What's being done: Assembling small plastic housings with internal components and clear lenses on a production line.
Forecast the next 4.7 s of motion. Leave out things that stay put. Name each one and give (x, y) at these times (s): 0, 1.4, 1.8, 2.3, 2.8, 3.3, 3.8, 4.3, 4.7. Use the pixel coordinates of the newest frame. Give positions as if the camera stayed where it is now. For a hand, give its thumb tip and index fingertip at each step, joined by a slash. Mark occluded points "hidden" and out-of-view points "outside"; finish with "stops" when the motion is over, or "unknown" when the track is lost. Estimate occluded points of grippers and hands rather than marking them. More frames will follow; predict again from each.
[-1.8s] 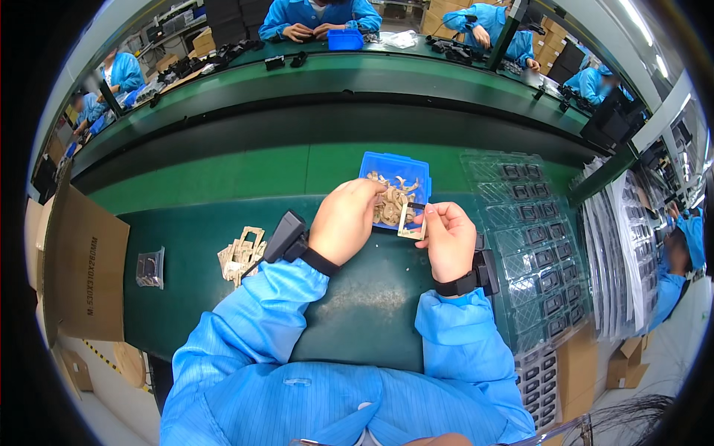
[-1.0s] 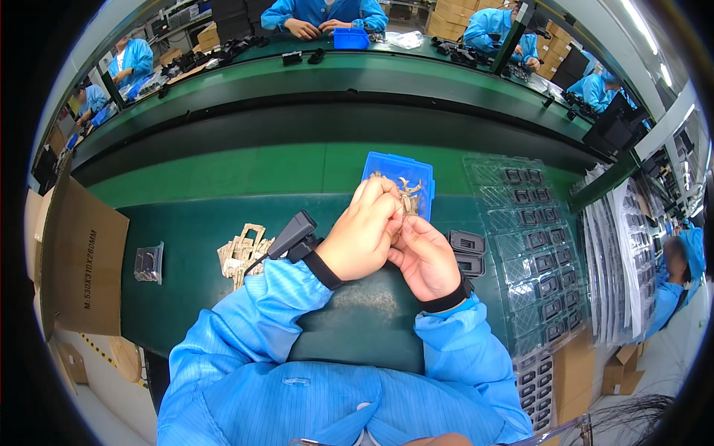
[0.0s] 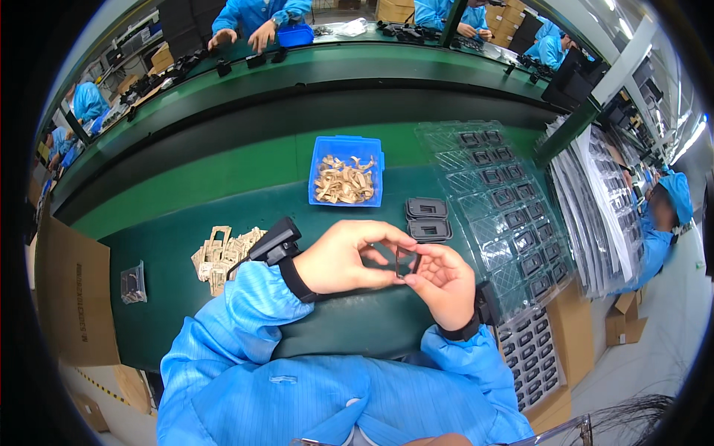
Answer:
rectangular adhesive frame with tan backing: (407, 262) (359, 290) stops
left hand: (394, 276)/(411, 245) (342, 308)/(341, 285) (345, 313)/(348, 288) stops
right hand: (406, 276)/(414, 246) (382, 303)/(386, 281) (374, 306)/(376, 285) stops

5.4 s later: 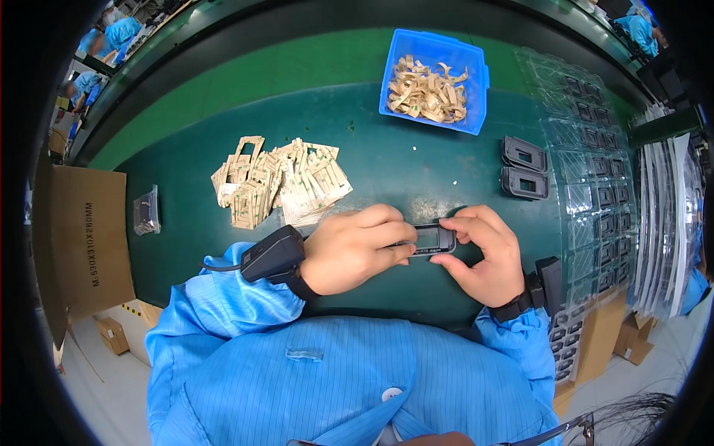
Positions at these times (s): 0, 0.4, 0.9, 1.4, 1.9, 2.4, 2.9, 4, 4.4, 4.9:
black plastic housing with window: (430, 240) (423, 246) (421, 246) (435, 206) (445, 93) (434, 92) (450, 97) (453, 97) (451, 101) (463, 111)
left hand: (397, 264)/(409, 250) (408, 241)/(414, 209) (410, 222)/(415, 215) (431, 183)/(433, 156) (449, 73)/(445, 67) (419, 75)/(418, 71) (438, 87)/(435, 78) (435, 90)/(430, 76) (432, 85)/(423, 73) (440, 101)/(436, 83)
right hand: (438, 256)/(447, 226) (448, 244)/(454, 228) (437, 221)/(444, 224) (449, 189)/(446, 174) (476, 101)/(479, 91) (434, 138)/(447, 112) (450, 140)/(465, 124) (462, 135)/(480, 122) (465, 137)/(481, 118) (479, 134)/(488, 129)

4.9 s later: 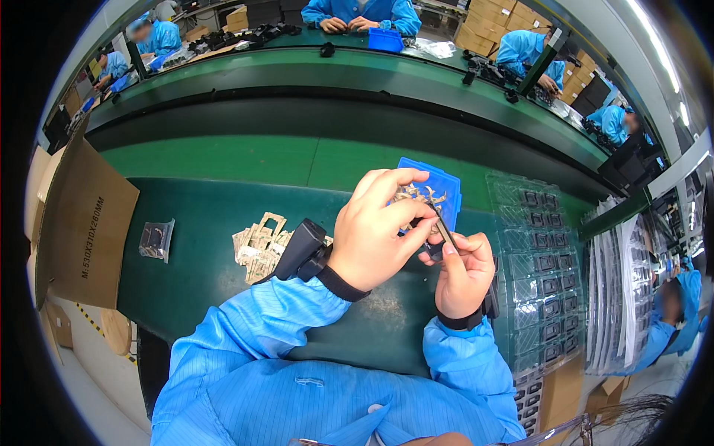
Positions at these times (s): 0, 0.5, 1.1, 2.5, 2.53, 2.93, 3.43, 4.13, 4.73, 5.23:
left hand: (425, 224)/(425, 213) (425, 230)/(432, 219) (428, 235)/(436, 226) (420, 220)/(431, 212) (420, 220)/(431, 212) (421, 221)/(429, 216) (417, 218)/(423, 213) (417, 217)/(419, 208) (418, 217)/(420, 207) (409, 211)/(411, 207)
right hand: (447, 245)/(453, 242) (449, 256)/(459, 254) (448, 264)/(460, 260) (431, 260)/(439, 221) (431, 260)/(439, 222) (430, 262)/(438, 225) (422, 265)/(436, 227) (425, 264)/(435, 224) (424, 265)/(436, 226) (451, 239)/(461, 212)

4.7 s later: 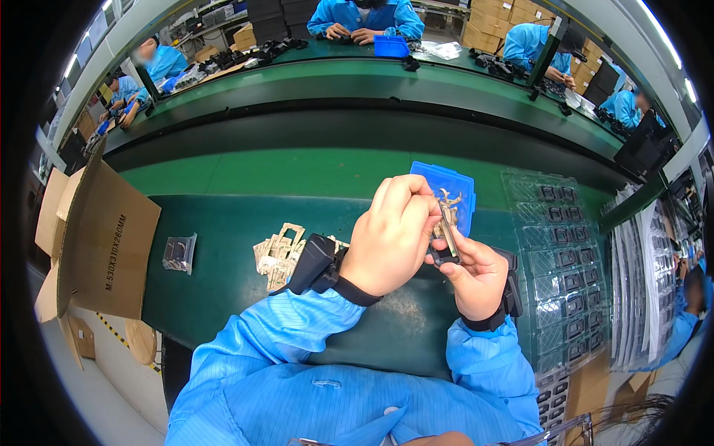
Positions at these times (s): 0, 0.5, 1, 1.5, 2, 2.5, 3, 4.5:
black plastic housing with window: (443, 240) (460, 220) (462, 231) (456, 243) (459, 250) (450, 252) (446, 231) (447, 232)
left hand: (430, 219)/(430, 210) (421, 214)/(422, 210) (422, 211)/(428, 196) (448, 248)/(460, 227) (447, 253)/(459, 238) (447, 243)/(449, 235) (441, 227)/(434, 223) (441, 248)/(443, 238)
right hand: (439, 267)/(449, 227) (465, 240)/(474, 212) (474, 230)/(472, 220) (468, 244)/(465, 234) (470, 253)/(464, 244) (502, 237)/(467, 234) (449, 246)/(457, 219) (443, 256)/(452, 231)

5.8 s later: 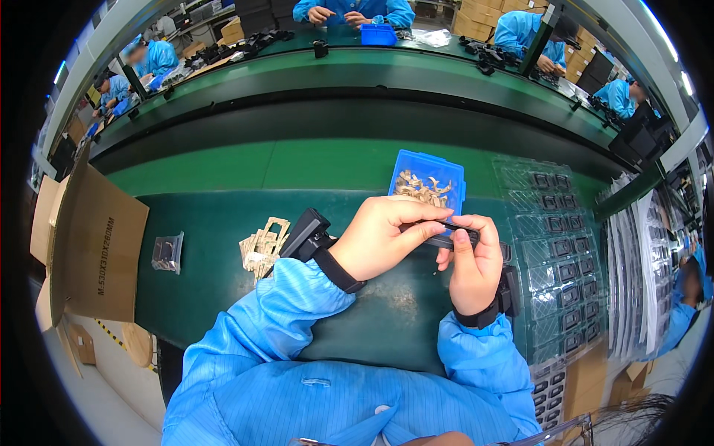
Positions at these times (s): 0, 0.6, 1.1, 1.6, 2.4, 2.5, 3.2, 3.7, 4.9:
black plastic housing with window: (448, 235) (446, 240) (403, 268) (408, 254) (409, 263) stops
rectangular adhesive frame with tan backing: hidden hidden hidden hidden (396, 265) (402, 265) (453, 223) (449, 219) (462, 220)
left hand: (434, 230)/(448, 211) (429, 229)/(439, 223) (353, 230)/(341, 226) (335, 250)/(330, 241) (387, 252)/(385, 245) (392, 252)/(390, 245) (414, 202)/(416, 192) (434, 234)/(437, 224) (436, 240)/(442, 233)
right hand: (456, 231)/(452, 222) (484, 224)/(457, 221) (413, 247)/(414, 243) (418, 243)/(431, 243) (401, 250)/(395, 248) (406, 249)/(400, 246) (462, 218)/(456, 213) (446, 238)/(461, 208) (463, 234)/(455, 223)

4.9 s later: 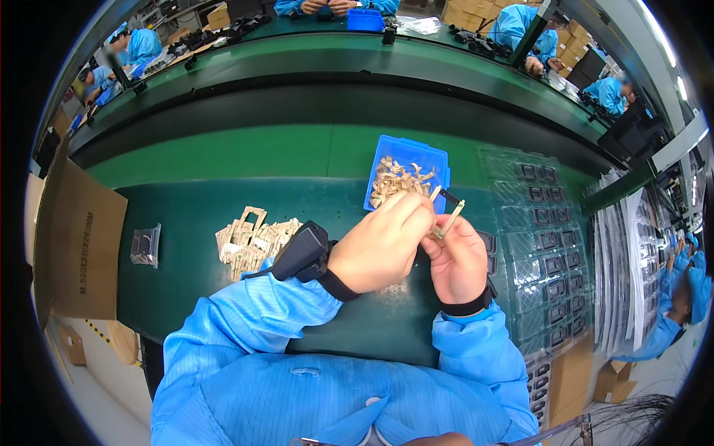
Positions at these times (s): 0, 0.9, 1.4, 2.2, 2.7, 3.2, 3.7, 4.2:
rectangular adhesive frame with tan backing: (445, 211) (450, 211) (450, 213) (447, 219) (450, 216) (442, 216) (446, 200) (432, 234)
left hand: (417, 232)/(424, 225) (424, 229)/(434, 217) (427, 230)/(434, 219) (425, 232)/(432, 220) (427, 228)/(431, 217) (422, 227)/(421, 219) (389, 192)/(390, 184) (421, 225)/(426, 209)
right hand: (446, 226)/(438, 214) (436, 236)/(438, 229) (435, 238)/(467, 217) (430, 239)/(452, 224) (436, 234)/(455, 224) (429, 235)/(451, 225) (445, 224)/(457, 215) (439, 250)/(446, 238)

